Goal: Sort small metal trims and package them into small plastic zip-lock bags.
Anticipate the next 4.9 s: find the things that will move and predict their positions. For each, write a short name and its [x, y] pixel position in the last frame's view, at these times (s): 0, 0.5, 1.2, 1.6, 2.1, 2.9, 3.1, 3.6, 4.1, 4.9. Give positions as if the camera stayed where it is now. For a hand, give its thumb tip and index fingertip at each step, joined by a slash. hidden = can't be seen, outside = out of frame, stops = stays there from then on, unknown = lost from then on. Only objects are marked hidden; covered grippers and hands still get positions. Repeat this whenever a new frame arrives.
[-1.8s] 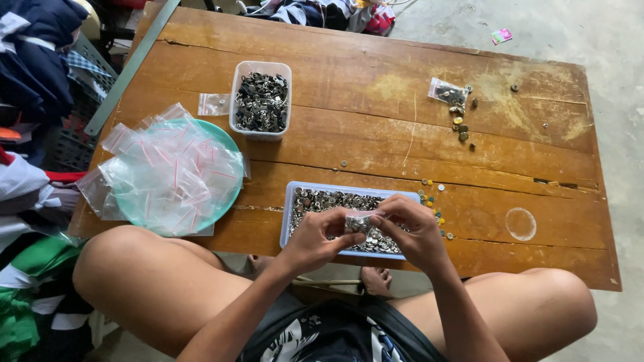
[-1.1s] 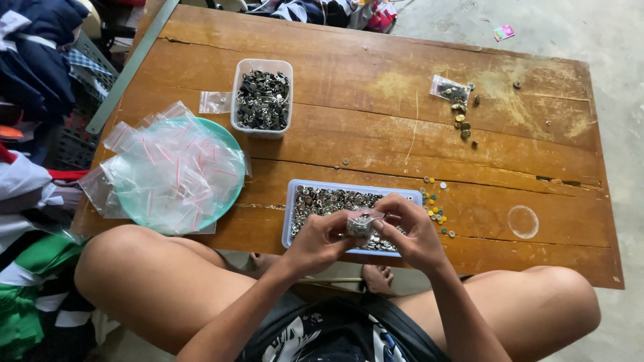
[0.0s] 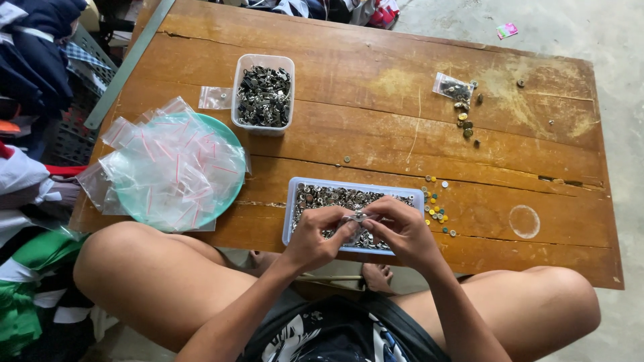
small zip-lock bag full of silver trims: [355, 222] [351, 229] [348, 232] [345, 231] [347, 223] [320, 100] [311, 112] [295, 118] stops
left hand: [359, 225]/[363, 224] [353, 221]/[355, 228] [350, 217]/[355, 227] [352, 215]/[356, 226] [360, 230]/[359, 229] [344, 213]/[339, 184] [357, 231]/[362, 226] [351, 237]/[350, 238] [291, 216]/[294, 203] [206, 179]/[209, 166]
right hand: [367, 224]/[362, 214] [362, 221]/[360, 216] [361, 215]/[357, 218] [362, 214]/[357, 203] [363, 222]/[360, 215] [335, 97]/[335, 97] [321, 105]/[317, 105] [338, 108]/[334, 89] [387, 178]/[388, 148] [364, 234]/[356, 232]

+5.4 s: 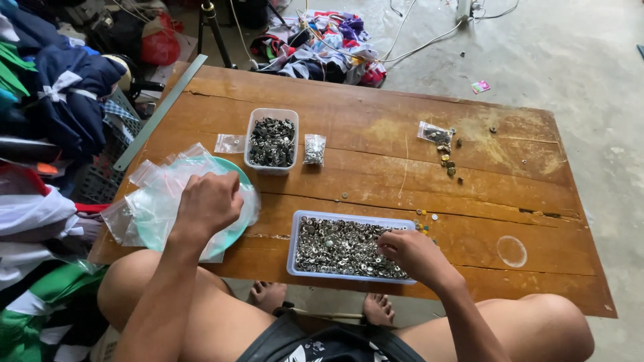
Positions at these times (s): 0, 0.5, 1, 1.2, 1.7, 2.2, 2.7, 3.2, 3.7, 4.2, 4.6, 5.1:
small clear zip-lock bag: hidden [320, 223] [350, 232] [354, 237] [343, 239] [342, 235] [355, 229] [352, 247] [355, 237] [361, 234] [358, 235] [351, 259]
left hand: [234, 195]/[232, 195] [305, 215]/[311, 206] [349, 233]/[347, 227] [361, 229]/[365, 223] [349, 221]/[349, 222] [347, 234]/[346, 232] [357, 242]/[359, 236] [349, 259]/[361, 220] [339, 225]/[338, 223] [341, 232]/[339, 219] [337, 229]/[337, 218] [366, 269]/[363, 239]
right hand: [383, 251]/[379, 249] [361, 255]/[354, 249] [355, 242]/[361, 219] [358, 240]/[357, 235] [351, 246]/[356, 252] [365, 239]/[357, 221] [363, 255]/[353, 251] [364, 268]/[353, 246] [366, 246]/[364, 242] [379, 238]/[375, 238] [373, 242]/[370, 246] [360, 275]/[353, 258]

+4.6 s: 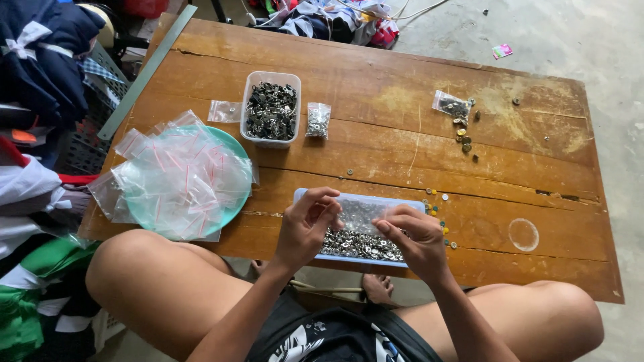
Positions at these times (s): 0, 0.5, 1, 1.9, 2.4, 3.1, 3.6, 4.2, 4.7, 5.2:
small clear zip-lock bag: [361, 215] [353, 240] [347, 240] [341, 228] [342, 228] [345, 230] [346, 232] [349, 235] [343, 230] [348, 238]
left hand: [339, 208]/[339, 196] [369, 251]/[367, 219] [364, 251]/[362, 216] [359, 235]/[354, 209] [358, 237]/[351, 213] [360, 240]/[354, 214] [363, 242]/[361, 212] [363, 249]/[363, 221] [359, 244]/[355, 213] [363, 254]/[360, 225]
right hand: [378, 224]/[374, 228] [362, 256]/[354, 238] [351, 261]/[348, 226] [363, 236]/[362, 225] [376, 227]/[372, 214] [375, 228]/[372, 219] [379, 224]/[376, 212] [366, 239]/[364, 231] [359, 245]/[361, 219] [369, 241]/[362, 228]

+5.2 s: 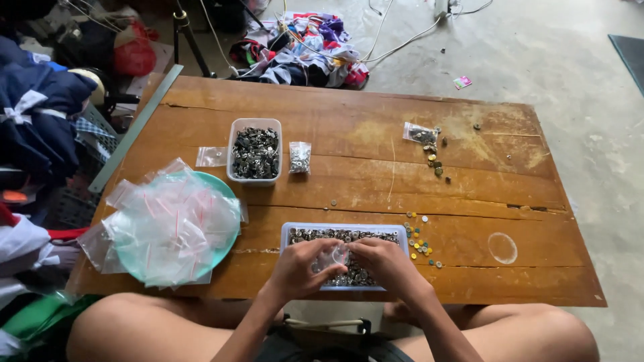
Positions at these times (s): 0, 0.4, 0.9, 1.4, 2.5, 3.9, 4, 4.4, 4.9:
right hand: [352, 260]/[345, 248] [357, 249]/[353, 241] [354, 246]/[354, 236] [351, 243]/[349, 245] [354, 259]/[342, 251] [336, 273]/[334, 257] [337, 274]/[333, 261] [339, 276]/[328, 262] [350, 274]/[337, 269]

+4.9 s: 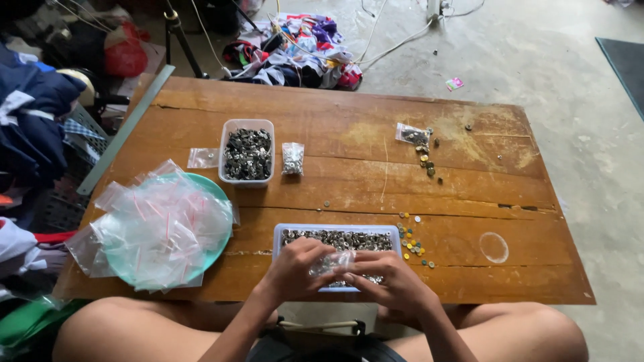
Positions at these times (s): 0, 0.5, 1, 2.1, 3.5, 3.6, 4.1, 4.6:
small clear zip-lock bag: [333, 263] [327, 262] [326, 265] [321, 255] [329, 257] stops
left hand: [343, 272]/[335, 256] [339, 274]/[337, 250] [344, 276]/[339, 253] [338, 266]/[335, 243] [342, 266]/[337, 246] stops
right hand: [346, 278]/[333, 273] [329, 283]/[324, 271] [345, 266]/[342, 265] [356, 259]/[350, 244] [350, 252]/[343, 245] [351, 251]/[345, 246] [356, 248]/[351, 235] [352, 257]/[346, 242]

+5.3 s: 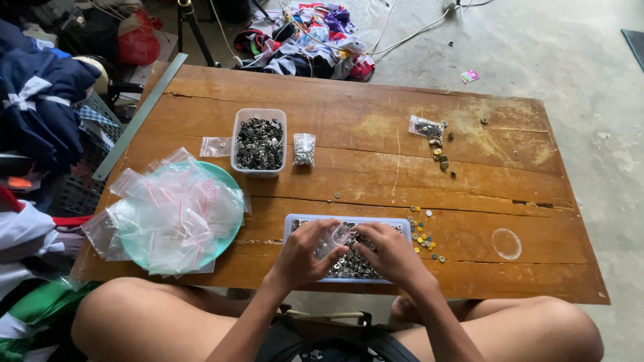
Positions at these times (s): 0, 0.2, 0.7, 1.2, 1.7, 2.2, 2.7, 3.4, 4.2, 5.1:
right hand: [357, 244]/[352, 230] [351, 249]/[346, 243] [358, 243]/[348, 239] [354, 241]/[347, 238] [358, 240]/[350, 232] [357, 242]/[353, 238] [362, 238]/[353, 236] [350, 247]/[348, 242] [358, 235]/[353, 230] [364, 235]/[355, 225]

